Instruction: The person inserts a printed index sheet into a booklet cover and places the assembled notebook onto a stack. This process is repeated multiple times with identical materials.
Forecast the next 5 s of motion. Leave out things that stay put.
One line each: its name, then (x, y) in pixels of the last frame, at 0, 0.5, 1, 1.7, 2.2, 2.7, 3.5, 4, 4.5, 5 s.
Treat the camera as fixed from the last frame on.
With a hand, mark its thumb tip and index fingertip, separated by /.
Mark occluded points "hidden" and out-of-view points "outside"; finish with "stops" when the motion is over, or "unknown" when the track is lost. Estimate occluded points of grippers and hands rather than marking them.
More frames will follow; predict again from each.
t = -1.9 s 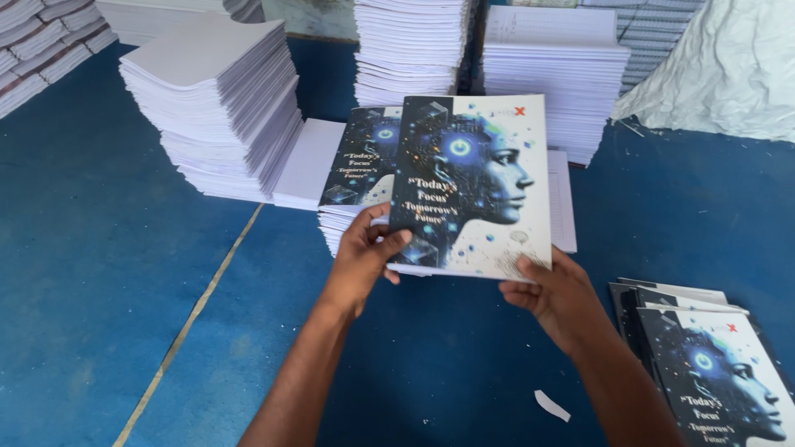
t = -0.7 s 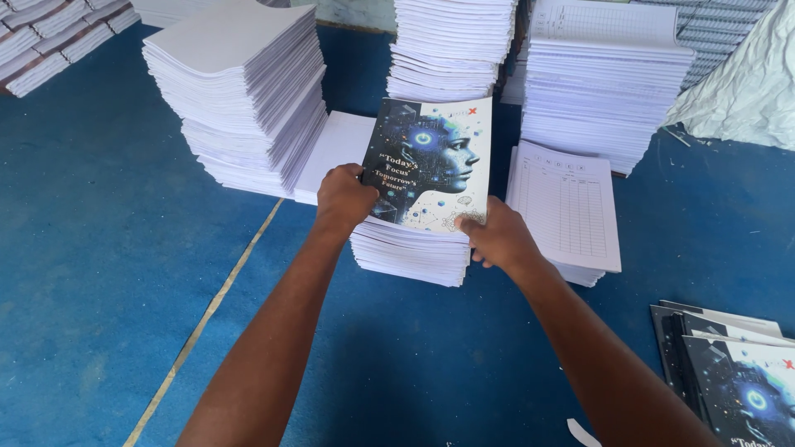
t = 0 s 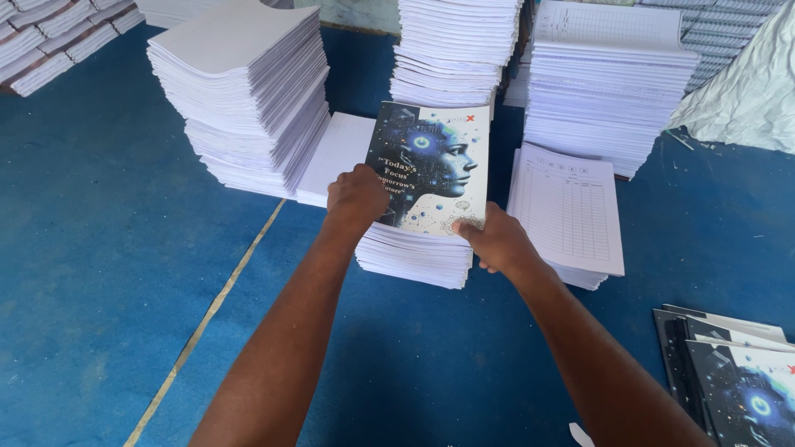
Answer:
folded booklet cover with AI face: (755, 402) (755, 402) (755, 402) (755, 402) (755, 402) (755, 402) (755, 402) (755, 402) (742, 412) (722, 402)
left hand: (378, 190)/(365, 184) (379, 202)/(375, 167) (381, 205)/(373, 166) (377, 201)/(365, 161) (454, 253)/(451, 217) (490, 337)/(493, 302) (481, 348)/(482, 304) (474, 343)/(476, 297) stops
right hand: (451, 222)/(473, 222) (452, 226)/(496, 190) (451, 223)/(488, 189) (491, 276)/(505, 249) (519, 313)/(532, 284) (526, 344)/(540, 318) (533, 364)/(547, 336) (601, 358)/(644, 333) (636, 381)/(719, 389) (647, 376)/(670, 392)

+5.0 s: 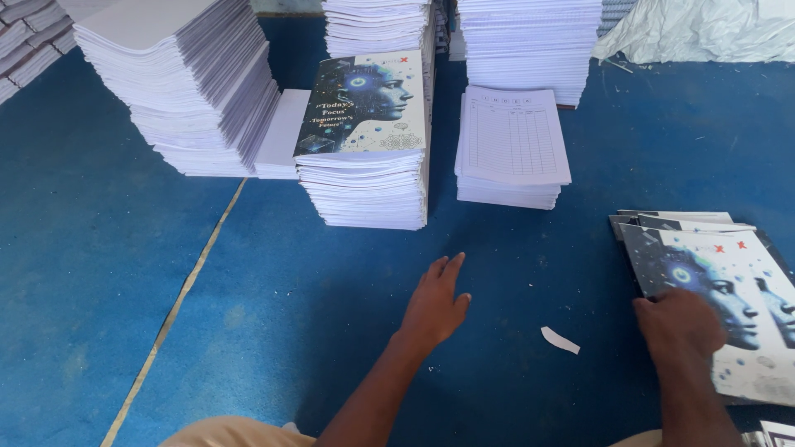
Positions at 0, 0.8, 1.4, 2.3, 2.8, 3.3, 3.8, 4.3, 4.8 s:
folded booklet cover with AI face: (702, 308) (621, 293) (570, 298) (554, 299) (561, 295) (567, 291) (553, 290) (534, 301) (527, 300)
left hand: (466, 297)/(457, 255) (503, 327)/(495, 304) (499, 298)/(511, 315) (505, 334)/(496, 317) (509, 334)/(506, 319) (514, 324)/(500, 309) (521, 296)/(503, 286) (500, 249)/(480, 253) (497, 253)/(464, 243)
right hand: (635, 304)/(659, 315) (553, 294)/(569, 295) (512, 303)/(527, 299) (586, 296)/(625, 305) (612, 290)/(628, 292) (619, 280)/(627, 274) (601, 254)/(597, 282) (532, 281)/(526, 274) (498, 308)/(529, 280)

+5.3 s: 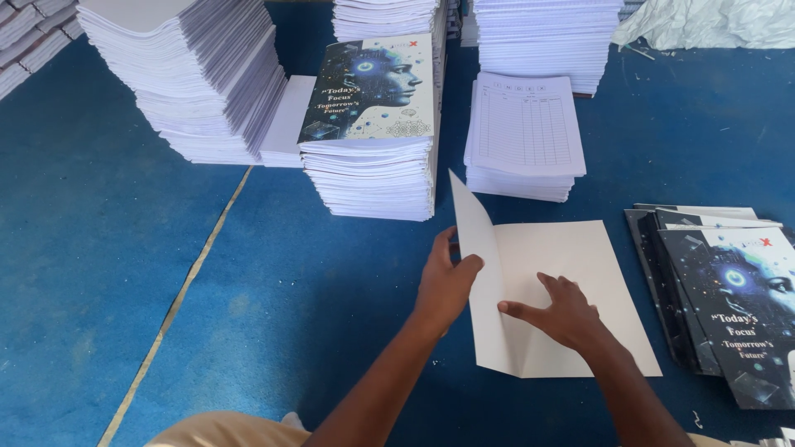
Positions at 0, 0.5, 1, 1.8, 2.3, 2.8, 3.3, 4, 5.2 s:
folded booklet cover with AI face: (522, 296) (515, 297) (509, 299) (500, 299) (504, 301) (503, 304) (499, 304) stops
bundle of printed index sheets: (527, 123) (527, 123) (527, 123) (527, 123) (527, 123) (527, 123) (527, 123) (520, 124) (522, 144)
left hand: (480, 259)/(453, 230) (456, 269)/(430, 210) (427, 284)/(417, 242) (402, 300)/(395, 273) (399, 307)/(393, 279) (397, 308)/(391, 287) (425, 278)/(421, 258) (450, 175)/(454, 182) (471, 183)/(465, 192)
right hand: (500, 311)/(542, 278) (501, 319)/(545, 282) (507, 330)/(546, 282) (514, 328)/(538, 286) (518, 331)/(536, 289) (517, 334)/(535, 288) (512, 334)/(531, 286) (512, 346)/(531, 300) (505, 346)/(523, 299)

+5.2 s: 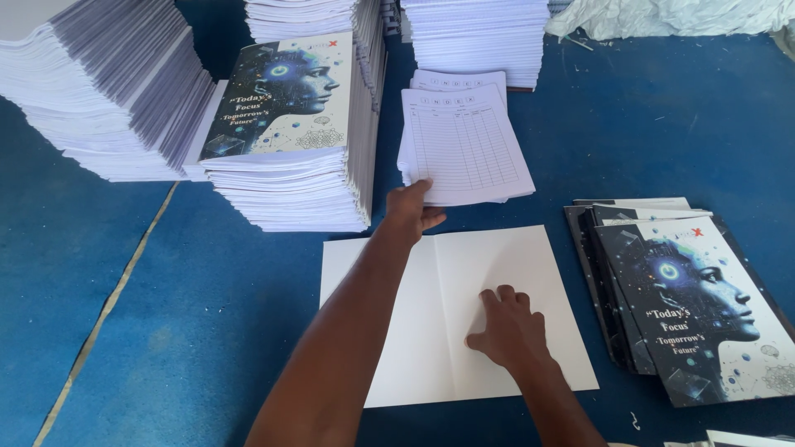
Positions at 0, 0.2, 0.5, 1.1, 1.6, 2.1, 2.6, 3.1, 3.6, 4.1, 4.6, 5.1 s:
bundle of printed index sheets: (466, 143) (467, 143) (469, 150) (484, 189) (496, 224) (510, 255) (520, 274) (526, 272) (523, 279) (521, 282) (519, 291) (518, 289)
left hand: (428, 181)/(424, 191) (431, 185)/(429, 185) (433, 197)/(433, 194) (443, 245)/(447, 238) (448, 288)/(448, 279) (462, 316)/(464, 309) (468, 331)/(469, 321) (456, 329)/(452, 324) (366, 311)/(339, 290) (352, 296)/(332, 287) (357, 290)/(339, 278) (367, 277)/(353, 262)
right hand: (471, 344)/(487, 295) (469, 345)/(487, 296) (471, 334)/(491, 296) (531, 289)/(523, 270) (572, 259)/(560, 254) (552, 251)/(547, 254) (549, 277)/(553, 265) (554, 279)/(558, 263) (547, 283)/(553, 269) (548, 286)/(553, 267) (547, 292)/(550, 275) (545, 288)/(548, 274)

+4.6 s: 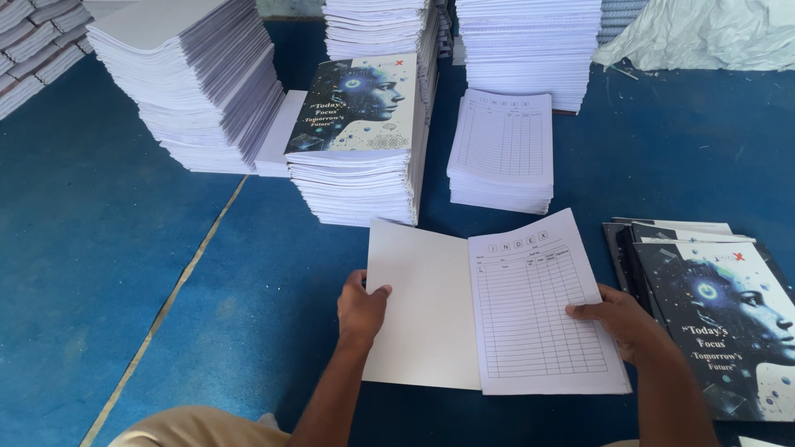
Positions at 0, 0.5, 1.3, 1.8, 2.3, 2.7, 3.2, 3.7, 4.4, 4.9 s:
folded booklet cover with AI face: (473, 313) (472, 311) (465, 307) (464, 308) (462, 308) (459, 307) (453, 305) (494, 287) (502, 290) (508, 296)
bundle of printed index sheets: (543, 305) (542, 303) (535, 301) (534, 302) (533, 303) (529, 305) (522, 305) (545, 307) hidden hidden
left hand: (387, 288)/(371, 275) (399, 276)/(386, 261) (413, 268)/(402, 246) (420, 268)/(409, 245) (426, 251)/(434, 263) (423, 266)/(451, 268) (434, 281)/(453, 283) (429, 276)/(439, 280) (450, 311)/(448, 281) (453, 325)/(452, 288)
right hand: (571, 310)/(576, 294) (569, 306)/(574, 293) (562, 305)/(567, 287) (560, 305)/(565, 290) (559, 305)/(562, 289) (554, 306)/(558, 292) (546, 308)/(553, 294) (540, 307)/(540, 292) (541, 298)/(534, 292) (542, 298)/(543, 299)

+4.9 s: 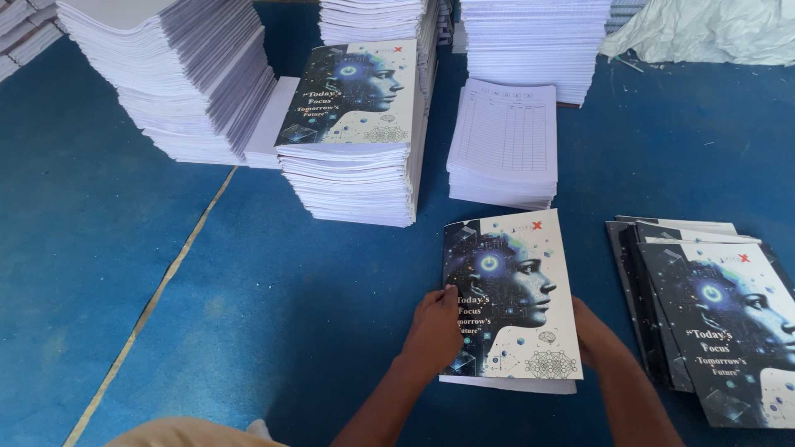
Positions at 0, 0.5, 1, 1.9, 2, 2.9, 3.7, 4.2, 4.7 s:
folded booklet cover with AI face: (508, 296) (509, 299) (509, 304) (509, 305) (510, 303) (510, 300) (505, 257) (490, 231) (500, 223)
left hand: (451, 325)/(450, 287) (452, 325)/(449, 285) (463, 326)/(461, 296) (463, 306)/(463, 307) (464, 307)/(463, 298) (469, 309)/(473, 308) (460, 277)/(468, 275) (446, 257)/(452, 253) (438, 244)/(458, 259)
right hand: (542, 298)/(543, 299) (569, 274)/(552, 302) (543, 310)/(553, 307) (541, 313)/(568, 298) (542, 312)/(569, 297) (538, 310)/(562, 298) (553, 285)/(543, 284) (551, 306)/(537, 292) (564, 297)/(549, 283)

